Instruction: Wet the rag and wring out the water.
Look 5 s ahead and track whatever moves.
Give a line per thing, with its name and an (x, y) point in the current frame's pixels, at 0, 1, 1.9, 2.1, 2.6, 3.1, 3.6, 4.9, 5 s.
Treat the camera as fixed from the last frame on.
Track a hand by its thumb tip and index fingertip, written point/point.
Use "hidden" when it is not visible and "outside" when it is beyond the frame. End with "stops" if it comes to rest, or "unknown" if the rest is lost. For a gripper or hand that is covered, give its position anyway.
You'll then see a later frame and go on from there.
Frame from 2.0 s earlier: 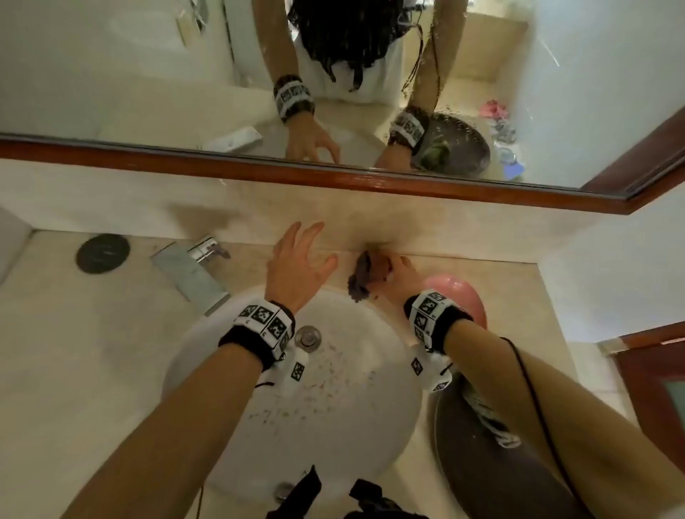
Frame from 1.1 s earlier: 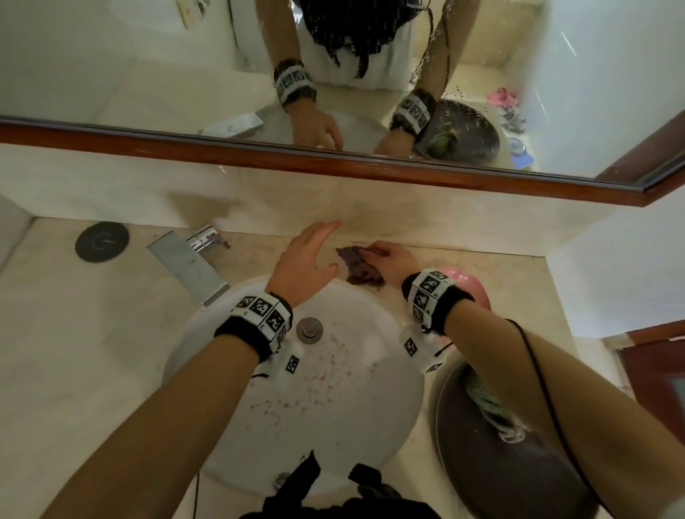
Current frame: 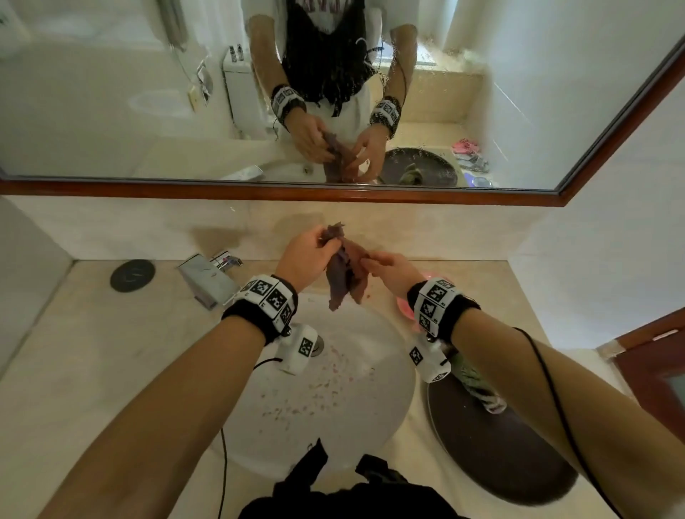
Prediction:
brown rag: (345, 269) (347, 272) (349, 280) (343, 275) (330, 270) (331, 278) (341, 273) (362, 261) (362, 260)
left hand: (340, 239)/(342, 241) (324, 246)/(314, 244) (312, 254)/(322, 254) (319, 243)/(325, 246) (339, 235)/(346, 239) (331, 235)/(342, 240) (321, 228)/(318, 219) (342, 259)/(346, 236) (338, 255)/(344, 235)
right hand: (361, 261)/(355, 263) (379, 226)/(376, 237) (378, 272)/(382, 269) (381, 264)/(382, 266) (354, 267)/(352, 257) (343, 264)/(332, 264) (355, 258)/(337, 232) (370, 231)/(362, 205) (375, 236)/(365, 206)

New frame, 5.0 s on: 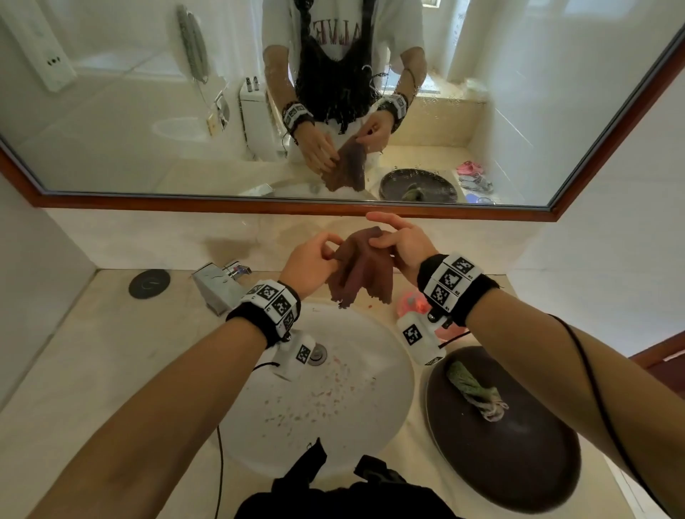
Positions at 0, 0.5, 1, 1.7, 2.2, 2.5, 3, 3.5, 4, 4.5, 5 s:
brown rag: (362, 268) (368, 270) (387, 273) (421, 288) (416, 279) (422, 294) (437, 298) (445, 297) (431, 296) (424, 288) (437, 283)
left hand: (340, 263)/(345, 245) (333, 250)/(353, 248) (363, 257)/(375, 252) (420, 284)/(414, 283) (411, 277)/(423, 264) (415, 269)/(422, 262) (422, 272)/(430, 260) (407, 298)/(423, 277) (420, 281)/(417, 279) (420, 285)/(417, 269) (431, 259)/(434, 256)
right hand: (373, 245)/(364, 218) (392, 252)/(383, 241) (403, 242)/(400, 241) (432, 252)/(430, 253) (423, 280)/(423, 253) (426, 280)/(419, 275) (434, 286)/(431, 278) (438, 287)/(435, 279) (421, 283)/(418, 281) (430, 289)/(428, 277) (432, 279)/(431, 263)

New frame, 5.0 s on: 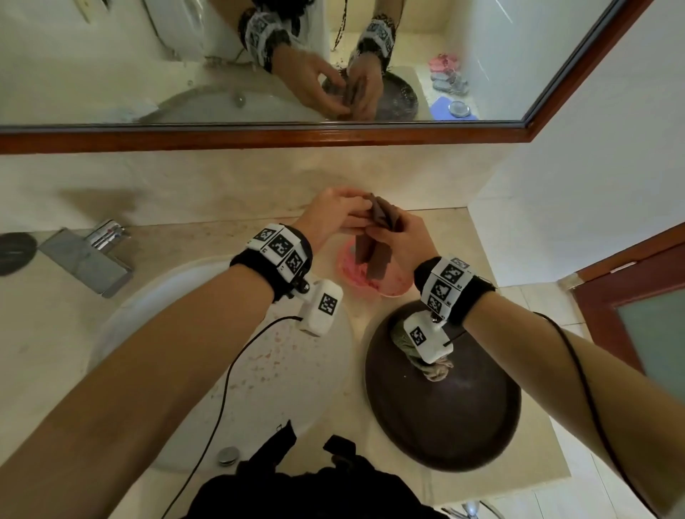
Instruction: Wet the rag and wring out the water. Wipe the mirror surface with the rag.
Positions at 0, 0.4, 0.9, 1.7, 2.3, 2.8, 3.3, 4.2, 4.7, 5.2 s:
brown rag: (377, 235) (395, 241) (385, 261) (383, 263) (383, 268) (381, 265) (382, 261) (395, 250) (355, 178) outside
left hand: (368, 205)/(373, 199) (353, 210)/(358, 208) (340, 259)/(344, 242) (345, 257)/(351, 249) (349, 250)/(351, 248) (347, 251)/(352, 248) (342, 248)/(347, 246) (333, 234)/(342, 221) (261, 109)/(259, 66) outside
right hand: (370, 230)/(369, 210) (387, 224)/(382, 214) (382, 238)/(373, 228) (387, 254)/(377, 243) (386, 268)/(375, 259) (386, 267)/(375, 256) (388, 252)/(374, 245) (389, 237)/(386, 227) (350, 156)/(346, 146) outside

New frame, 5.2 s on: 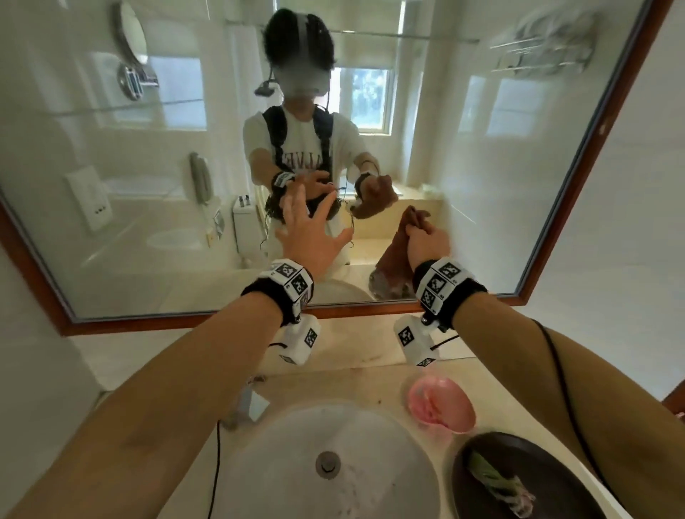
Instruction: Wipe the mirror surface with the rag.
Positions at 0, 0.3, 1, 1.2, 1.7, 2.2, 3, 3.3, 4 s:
brown rag: (399, 251) (427, 196) (407, 88) (392, 100) (423, 117) (413, 132) (355, 106) (360, 109) (318, 88)
left hand: (351, 229)/(333, 191) (360, 175)/(340, 131) (337, 112)/(326, 71) (329, 111)/(320, 74) (355, 112)/(347, 77) (357, 129)/(348, 95) (312, 126)/(301, 85) (295, 129)/(284, 85) (247, 114)/(233, 70)
right hand: (411, 224)/(404, 222) (448, 164)/(437, 166) (401, 92)/(415, 81) (380, 119)/(391, 95) (431, 103)/(431, 86) (411, 119)/(411, 97) (345, 121)/(346, 107) (350, 126)/(351, 108) (312, 74)/(319, 70)

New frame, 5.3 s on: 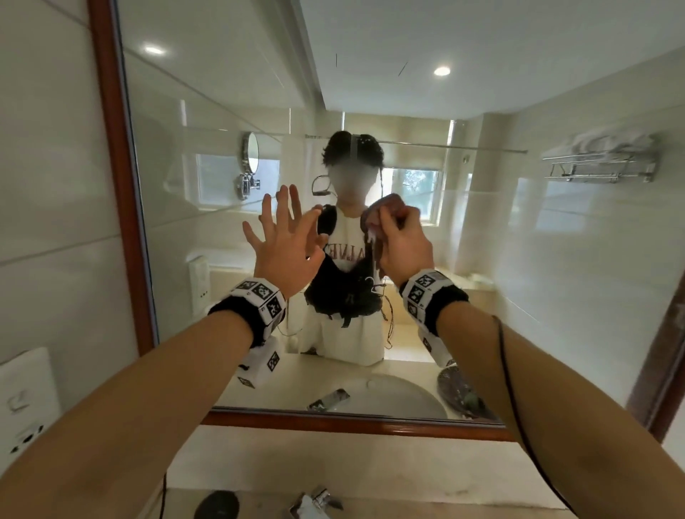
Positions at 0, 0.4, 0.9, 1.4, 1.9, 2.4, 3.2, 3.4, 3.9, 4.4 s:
brown rag: (384, 223) (330, 240) (396, 213) (281, 241) (366, 208) (283, 244) (355, 227) (329, 227) (230, 227) (340, 225)
left hand: (321, 247)/(314, 212) (288, 255)/(280, 203) (292, 247)/(284, 198) (238, 266)/(227, 217) (270, 258)/(262, 210) (236, 271)/(226, 226) (261, 268)/(255, 225) (250, 271)/(240, 229) (199, 275)/(181, 228) (261, 263)/(241, 217)
right hand: (370, 229)/(377, 213) (332, 254)/(328, 227) (405, 211)/(397, 192) (276, 251)/(273, 237) (357, 234)/(368, 190) (283, 262)/(283, 243) (354, 246)/(348, 227) (324, 235)/(322, 222) (233, 246)/(231, 228) (334, 248)/(333, 224)

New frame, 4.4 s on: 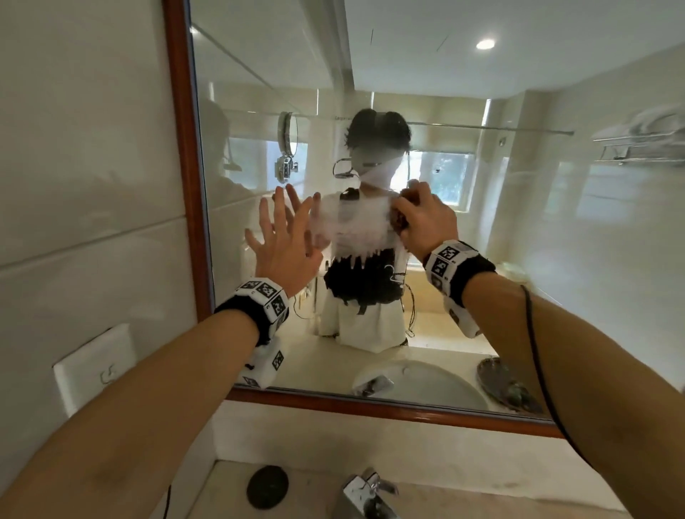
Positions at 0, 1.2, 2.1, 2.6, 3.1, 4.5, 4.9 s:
brown rag: (407, 209) (437, 229) (458, 221) (487, 225) (682, 228) outside outside
left hand: (323, 246)/(305, 199) (334, 266)/(327, 210) (388, 260)/(389, 204) (429, 256)/(432, 204) (496, 262)/(508, 210) (572, 256)/(581, 211) (590, 258)/(603, 212)
right hand: (398, 233)/(398, 208) (434, 232)/(432, 215) (455, 231)/(448, 222) (484, 246)/(487, 234) outside/(676, 232) outside outside

